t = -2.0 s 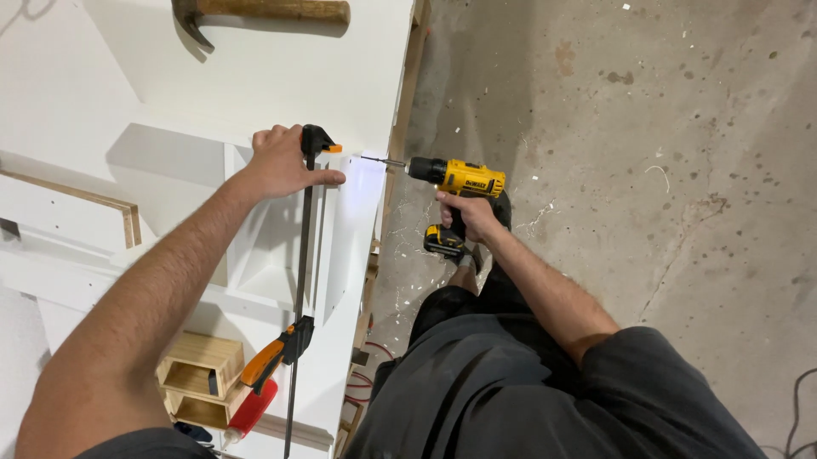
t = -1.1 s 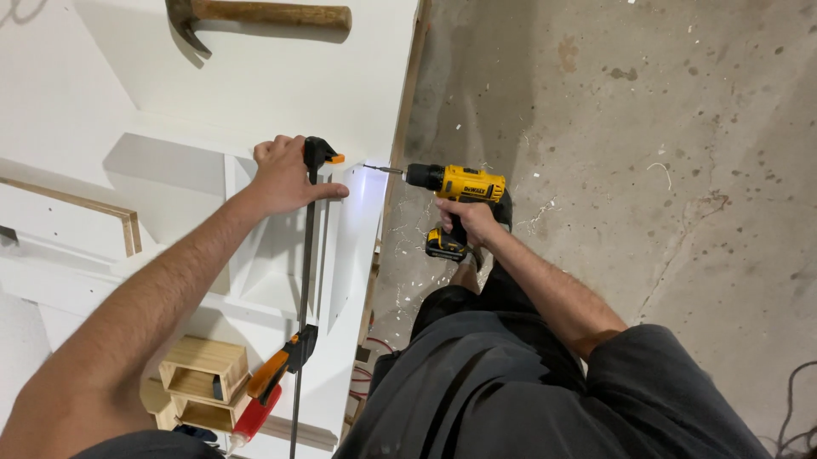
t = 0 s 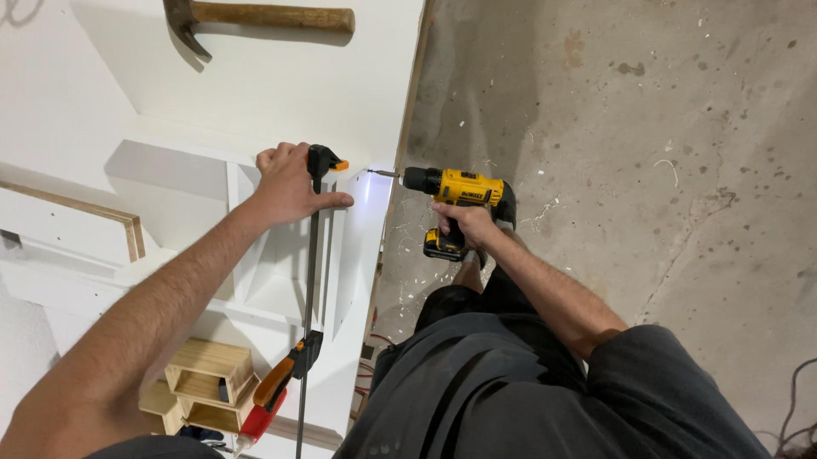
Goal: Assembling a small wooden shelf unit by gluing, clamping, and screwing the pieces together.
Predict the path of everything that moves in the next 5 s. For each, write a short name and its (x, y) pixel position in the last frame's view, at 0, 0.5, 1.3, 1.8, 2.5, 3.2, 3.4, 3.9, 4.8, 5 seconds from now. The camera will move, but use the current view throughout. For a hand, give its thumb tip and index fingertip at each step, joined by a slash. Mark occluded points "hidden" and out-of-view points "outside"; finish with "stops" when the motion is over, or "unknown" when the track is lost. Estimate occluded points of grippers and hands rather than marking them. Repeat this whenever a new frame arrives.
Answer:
yellow cordless drill: (458, 191) (455, 190) (470, 253) outside outside outside stops
black and orange bar clamp: (309, 316) (309, 316) (309, 316) (309, 316) (309, 316) (301, 360) (301, 359) (265, 386) (301, 363) (302, 353)
left hand: (358, 200)/(326, 175) (356, 201)/(327, 176) (357, 206)/(320, 181) (366, 211)/(324, 166) (271, 398)/(244, 443) (307, 333)/(296, 362) (307, 333)/(298, 362) (315, 385)/(327, 396) (319, 370)/(345, 372) (325, 358)/(341, 373)
right hand: (431, 203)/(445, 221) (427, 204)/(442, 229) (448, 252)/(454, 246) outside outside (320, 166)/(327, 151) (317, 162)/(330, 152) (118, 188)/(141, 183) (323, 263)/(324, 241) (321, 267)/(325, 245)

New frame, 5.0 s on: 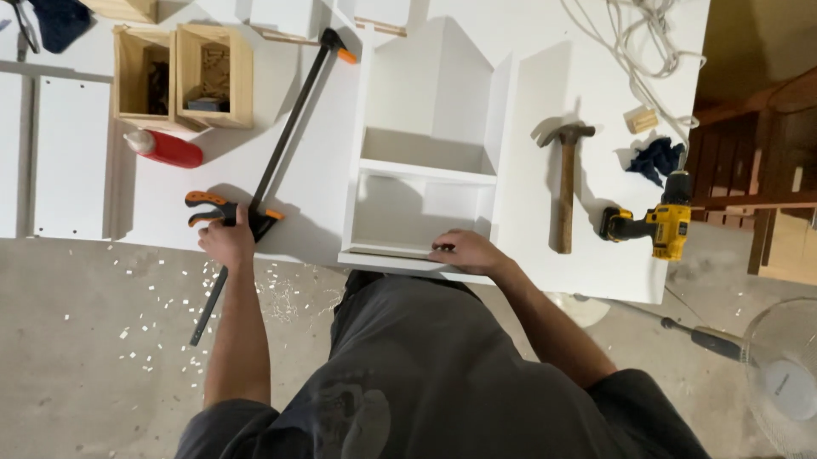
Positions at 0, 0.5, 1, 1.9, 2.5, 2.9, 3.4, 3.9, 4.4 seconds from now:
small white board: (415, 254) (415, 255) (417, 246) (416, 232) (418, 232) (417, 232) (419, 232) (423, 234) (425, 238)
left hand: (244, 208)/(224, 225) (373, 237)/(370, 233) (387, 242)/(388, 240) (378, 236)/(373, 226) stops
right hand: (429, 257)/(433, 249) (422, 256)/(428, 254) (434, 241)/(446, 250) (458, 245)/(457, 239) (456, 242)/(458, 231) (458, 240)/(459, 226) (463, 240)/(463, 227) (466, 242)/(465, 230) (471, 245)/(470, 236)

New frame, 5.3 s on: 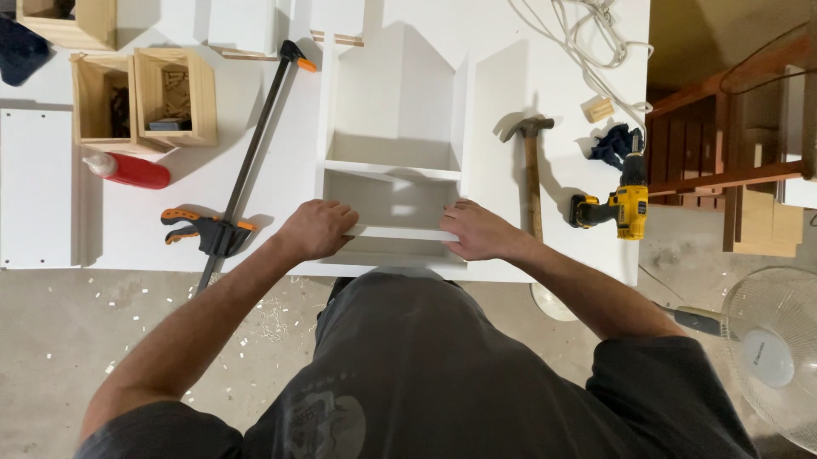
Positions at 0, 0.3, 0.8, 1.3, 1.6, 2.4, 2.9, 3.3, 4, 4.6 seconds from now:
white wooden shelf frame: (393, 168) (393, 168) (393, 168) (393, 168) (393, 168) (393, 168) (394, 169) (369, 177) (366, 77) (397, 131)
small white board: (397, 237) (398, 239) (399, 241) (403, 186) (517, 149) (548, 132) (541, 137) (550, 131) (563, 164) (577, 298)
left hand: (350, 238)/(343, 228) (349, 239)/(343, 229) (349, 241)/(343, 230) (345, 186)/(322, 154) (323, 204)/(292, 193) (328, 261)/(311, 276) (405, 244)/(373, 265) (358, 272)/(338, 275) (230, 19)/outside (351, 25)/(370, 21)
right hand: (448, 244)/(442, 232) (448, 244)/(441, 232) (449, 245)/(445, 235) (466, 184)/(477, 169) (557, 191)/(541, 188) (571, 168)/(558, 173) (566, 165)/(556, 173) (574, 163)/(562, 168) (577, 205)/(584, 207) (580, 345)/(582, 356)

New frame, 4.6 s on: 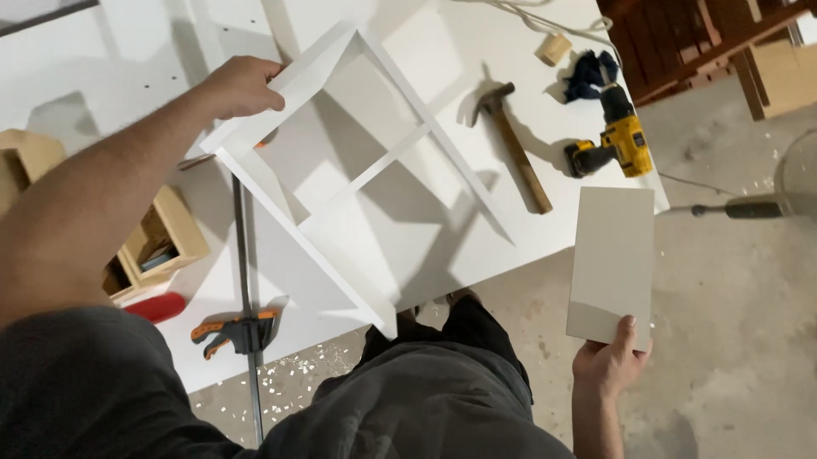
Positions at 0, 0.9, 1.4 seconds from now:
small white board: (611, 266) (590, 270) (479, 228)
left hand: (274, 107)/(291, 91) (304, 93)/(307, 84) (383, 175)/(392, 124)
right hand: (632, 318)/(640, 323) (615, 331)/(621, 326) (523, 259)/(539, 244)

